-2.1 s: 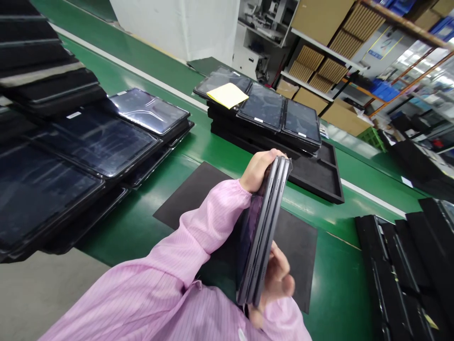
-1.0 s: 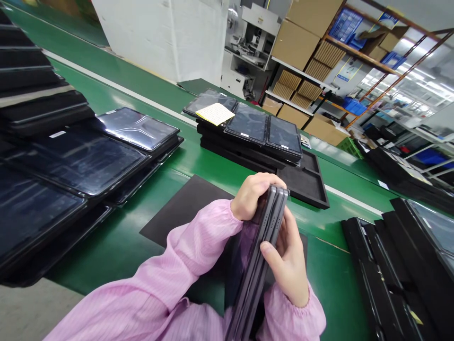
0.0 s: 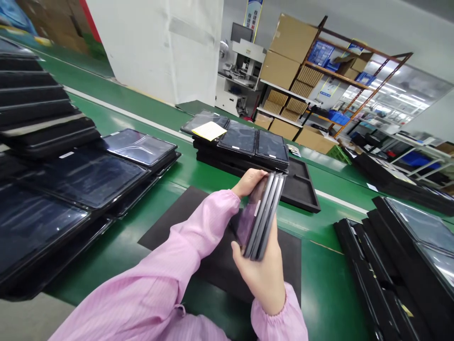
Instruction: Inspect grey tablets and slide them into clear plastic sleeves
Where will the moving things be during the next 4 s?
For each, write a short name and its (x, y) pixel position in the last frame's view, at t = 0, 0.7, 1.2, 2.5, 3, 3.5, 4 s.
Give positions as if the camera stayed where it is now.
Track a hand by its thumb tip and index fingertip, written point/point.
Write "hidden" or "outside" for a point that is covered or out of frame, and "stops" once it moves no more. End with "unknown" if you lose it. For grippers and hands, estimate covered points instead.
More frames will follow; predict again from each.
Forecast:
left hand: (268, 169)/(265, 184) (268, 160)/(256, 181) (268, 159)/(255, 181) (263, 161)/(258, 183) (262, 162)/(257, 183) stops
right hand: (238, 240)/(271, 205) (238, 235)/(275, 195) (244, 251)/(268, 199) (240, 244)/(266, 203) (251, 245)/(267, 205) (246, 243)/(266, 204) (236, 247)/(264, 203)

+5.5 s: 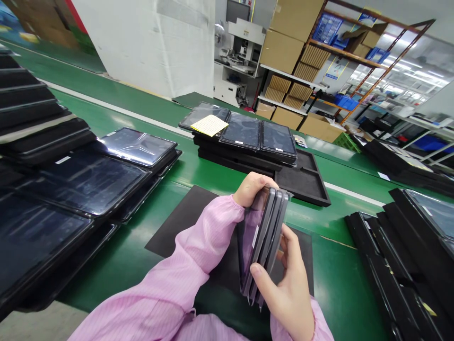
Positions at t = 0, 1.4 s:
stack of three grey tablets: (262, 242) (265, 253)
left hand: (269, 177)/(273, 197) (275, 187)/(277, 206)
right hand: (253, 256)/(267, 223) (266, 254)/(270, 232)

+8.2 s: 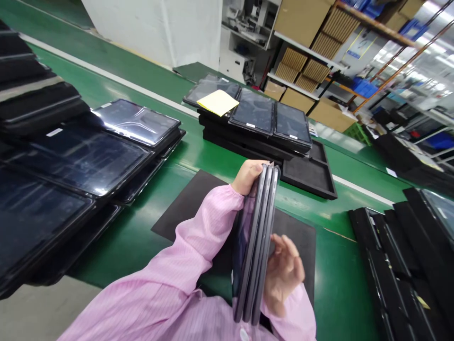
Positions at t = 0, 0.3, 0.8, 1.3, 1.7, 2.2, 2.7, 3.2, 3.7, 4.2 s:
stack of three grey tablets: (255, 243) (259, 261) (277, 255) (283, 263) (281, 271) (272, 275) (273, 277) (282, 283) (287, 285) (287, 282)
left hand: (264, 162)/(262, 179) (276, 183)/(282, 190) (299, 194)/(306, 190) (303, 234)/(306, 198) (297, 239)/(302, 200) (284, 251)/(296, 199) (291, 244)/(295, 203) (299, 237)/(302, 216) (301, 253)/(307, 219) (299, 250)/(307, 217)
right hand: (279, 266)/(277, 232) (288, 198)/(289, 171) (309, 219)/(309, 190) (308, 233)/(310, 197) (309, 238)/(312, 200) (299, 256)/(305, 197) (302, 243)/(308, 202) (309, 240)/(314, 215) (309, 239)/(320, 221) (307, 245)/(319, 221)

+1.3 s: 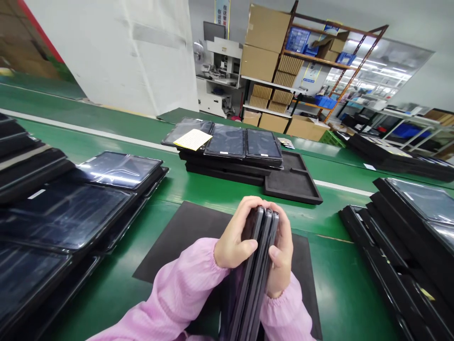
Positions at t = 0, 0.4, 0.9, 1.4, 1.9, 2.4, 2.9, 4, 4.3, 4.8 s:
stack of three grey tablets: (249, 277) (242, 284) (237, 291) (237, 293) (244, 296) (250, 297) (250, 295) (244, 297) stops
left hand: (262, 243)/(267, 209) (254, 249)/(261, 211) (252, 265)/(256, 211) (256, 256)/(255, 215) (257, 246)/(261, 226) (263, 262)/(267, 228) (261, 260)/(267, 226) (258, 245)/(261, 224) (258, 255)/(263, 228) (252, 259)/(262, 224)
right hand: (271, 241)/(270, 207) (267, 246)/(265, 209) (257, 265)/(259, 208) (259, 252)/(260, 212) (268, 248)/(266, 223) (266, 246)/(272, 227) (266, 253)/(272, 227) (272, 250)/(266, 226) (271, 253)/(268, 228) (267, 256)/(265, 225)

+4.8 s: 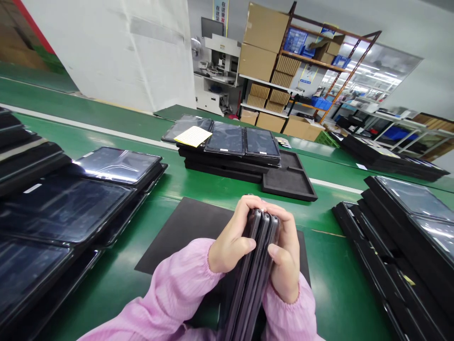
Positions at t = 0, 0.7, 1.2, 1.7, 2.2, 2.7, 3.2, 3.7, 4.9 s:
left hand: (255, 245)/(263, 215) (261, 249)/(264, 215) (264, 247)/(263, 216) (256, 249)/(261, 209) (251, 248)/(259, 207) (254, 249)/(260, 208) (255, 250)/(261, 211) (252, 249)/(262, 211) (254, 242)/(261, 214)
right hand: (268, 242)/(266, 214) (270, 243)/(268, 214) (273, 236)/(269, 216) (259, 254)/(263, 209) (252, 252)/(262, 208) (256, 250)/(262, 212) (258, 248)/(264, 213) (265, 239)/(265, 202) (259, 248)/(263, 208)

